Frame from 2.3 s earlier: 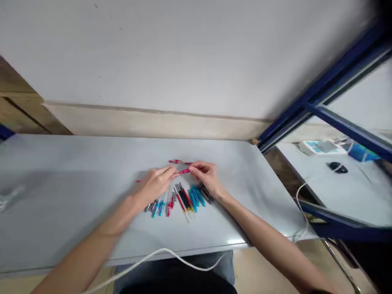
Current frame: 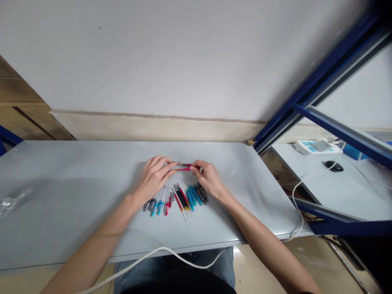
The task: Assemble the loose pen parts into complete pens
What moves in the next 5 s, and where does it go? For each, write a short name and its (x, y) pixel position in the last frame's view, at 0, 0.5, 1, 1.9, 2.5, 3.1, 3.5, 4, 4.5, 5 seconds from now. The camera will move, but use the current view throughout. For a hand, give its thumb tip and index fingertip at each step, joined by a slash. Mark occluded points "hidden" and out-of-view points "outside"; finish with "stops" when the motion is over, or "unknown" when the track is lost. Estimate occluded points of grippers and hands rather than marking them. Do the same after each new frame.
clear pen barrel with black clip: (148, 203) (148, 203) (148, 203) (165, 177) (165, 177) (169, 176) (172, 174) hidden hidden hidden
red ink refill: (184, 197) (184, 197) (183, 199) (187, 170) (179, 171) (176, 174) (176, 173) hidden hidden hidden
left hand: (174, 171)/(178, 164) (153, 182)/(150, 185) (155, 182)/(152, 183) (174, 176)/(174, 175) (174, 178)/(173, 176) (171, 173)/(175, 175) (173, 173)/(175, 176) (169, 171)/(173, 172) (166, 173)/(170, 175) (166, 175)/(174, 177)
right hand: (192, 168)/(191, 172) (184, 185)/(186, 187) (182, 190)/(184, 191) (195, 161)/(192, 166) (190, 164)/(187, 169) (185, 171)/(180, 173) (182, 173)/(178, 172) (172, 203)/(173, 197) (175, 196)/(175, 192) (189, 168)/(191, 167)

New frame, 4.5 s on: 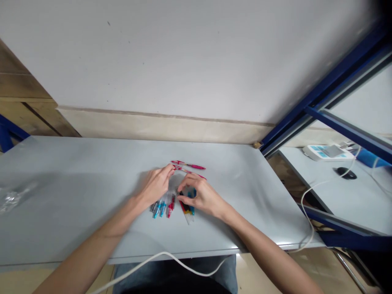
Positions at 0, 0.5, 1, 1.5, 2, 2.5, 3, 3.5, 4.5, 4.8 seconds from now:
black pen grip section: (208, 196) (208, 196) (208, 196) (208, 196) (207, 183) (193, 167) (190, 171) stops
left hand: (170, 173)/(174, 176) (169, 176)/(177, 178) (173, 179)/(177, 184) (179, 177)/(179, 179) (179, 176)/(177, 180) (177, 174)/(176, 178) (178, 177)/(180, 175) (177, 176)/(181, 161) (178, 174)/(176, 175) (178, 174)/(177, 175)
right hand: (179, 198)/(179, 194) (194, 170)/(196, 168) (187, 175)/(189, 174) (206, 167)/(204, 168) (209, 185)/(209, 187) (198, 165)/(195, 165) (193, 170)/(191, 169) (191, 173)/(189, 170) (192, 169)/(193, 177) (194, 169)/(195, 173)

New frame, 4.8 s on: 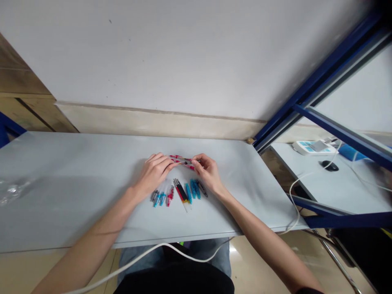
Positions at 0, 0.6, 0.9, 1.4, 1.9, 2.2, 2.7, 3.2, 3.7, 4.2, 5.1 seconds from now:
black pen grip section: (190, 163) (191, 168) (191, 171) (195, 169) hidden hidden hidden hidden (195, 172) stops
clear pen barrel with black clip: (154, 194) (154, 194) (154, 194) (154, 194) (151, 186) (157, 180) (167, 168) (169, 167) (170, 169) (171, 168) hidden
black ink refill: (182, 191) (182, 191) (182, 191) (182, 191) (182, 191) (182, 191) (182, 191) (182, 189) (191, 165) (180, 167) hidden
left hand: (177, 165)/(175, 167) (179, 168)/(178, 169) (173, 165)/(179, 163) (170, 163)/(173, 165) (159, 172)/(158, 174) (167, 166)/(168, 165) (175, 169)/(175, 168) (176, 168)/(177, 167) (178, 171)/(179, 170) (178, 170)/(180, 169) (172, 166)/(172, 171)
right hand: (192, 160)/(192, 165) (192, 161)/(196, 175) (191, 170)/(194, 173) (195, 171)/(197, 170) (193, 172)/(191, 172) (187, 177)/(186, 179) (182, 186)/(185, 185) (179, 177)/(181, 182) (200, 155)/(198, 160) (187, 165)/(186, 168) (173, 197)/(173, 191)

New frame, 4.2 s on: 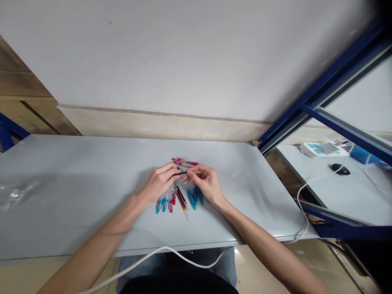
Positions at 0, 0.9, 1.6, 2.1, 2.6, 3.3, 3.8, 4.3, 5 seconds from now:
clear pen barrel with black clip: (173, 176) hidden hidden hidden (177, 175) (179, 174) (178, 174) (172, 167) (179, 165)
black pen grip section: (206, 195) (206, 195) (206, 195) (206, 195) (206, 195) (206, 195) (205, 193) (204, 190) (192, 165)
left hand: (180, 175)/(182, 175) (174, 171)/(174, 177) (174, 172)/(175, 177) (178, 174)/(177, 178) (179, 175)/(179, 180) (180, 175)/(180, 181) (181, 177)/(181, 182) (177, 172)/(179, 175) (176, 172)/(177, 175)
right hand: (189, 171)/(189, 174) (175, 204)/(175, 198) (178, 192)/(177, 195) (193, 170)/(190, 172) (190, 172)/(188, 174) (193, 171)/(190, 174) (188, 177)/(187, 178) (205, 192)/(205, 192) (196, 164)/(191, 164)

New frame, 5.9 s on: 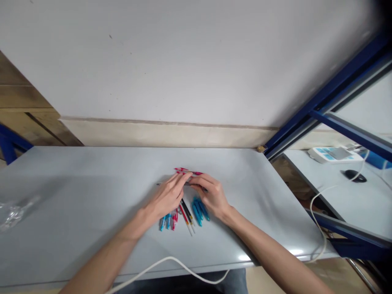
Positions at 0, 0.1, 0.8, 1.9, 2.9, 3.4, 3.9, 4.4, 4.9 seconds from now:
clear pen barrel with black clip: hidden hidden hidden (182, 180) (185, 183) (188, 187) (188, 181) (183, 180) (183, 180)
black pen grip section: hidden hidden hidden (196, 180) (198, 187) (202, 190) (201, 187) hidden hidden
clear pen barrel with blue clip: (162, 223) (162, 223) (162, 223) (162, 223) (162, 223) (162, 223) (162, 223) (162, 223) (159, 204)
left hand: (182, 187)/(195, 173) (180, 189)/(195, 173) (174, 189)/(195, 174) (179, 181)/(179, 184) (178, 182)/(182, 180) (180, 185)/(183, 184) (174, 178)/(177, 179) (168, 197)/(170, 199) (171, 187)/(170, 184)
right hand: (195, 184)/(188, 185) (196, 184)/(187, 185) (196, 183)/(192, 179) (196, 177)/(197, 178) (198, 183)/(209, 196) (197, 193)/(208, 197) (199, 183)/(206, 191) (186, 202)/(189, 201) (181, 199)/(186, 196)

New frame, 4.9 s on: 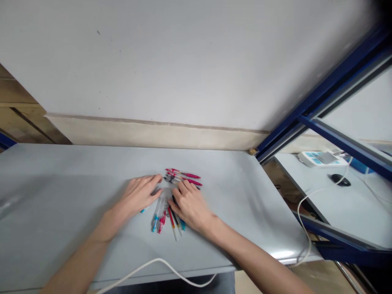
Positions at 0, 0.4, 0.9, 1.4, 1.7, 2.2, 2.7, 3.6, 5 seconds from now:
clear pen barrel with blue clip: (148, 205) hidden hidden hidden hidden hidden hidden hidden (138, 196)
dark ink refill: hidden hidden (181, 181) (181, 177) (179, 179) (173, 182) hidden hidden hidden
left hand: (161, 188)/(160, 185) (162, 187)/(160, 189) (166, 186)/(170, 187) (164, 184)/(168, 186) (167, 186)/(171, 186) (168, 186)/(170, 192) (164, 182)/(165, 186) (165, 187)/(167, 193) (172, 190)/(175, 191)
right hand: (170, 200)/(176, 198) (173, 188)/(175, 195) (189, 169)/(190, 172) (189, 171)/(192, 171) (186, 174)/(188, 175) (177, 181)/(177, 186) (168, 216)/(166, 216) (184, 178)/(183, 181) (191, 205)/(192, 206)

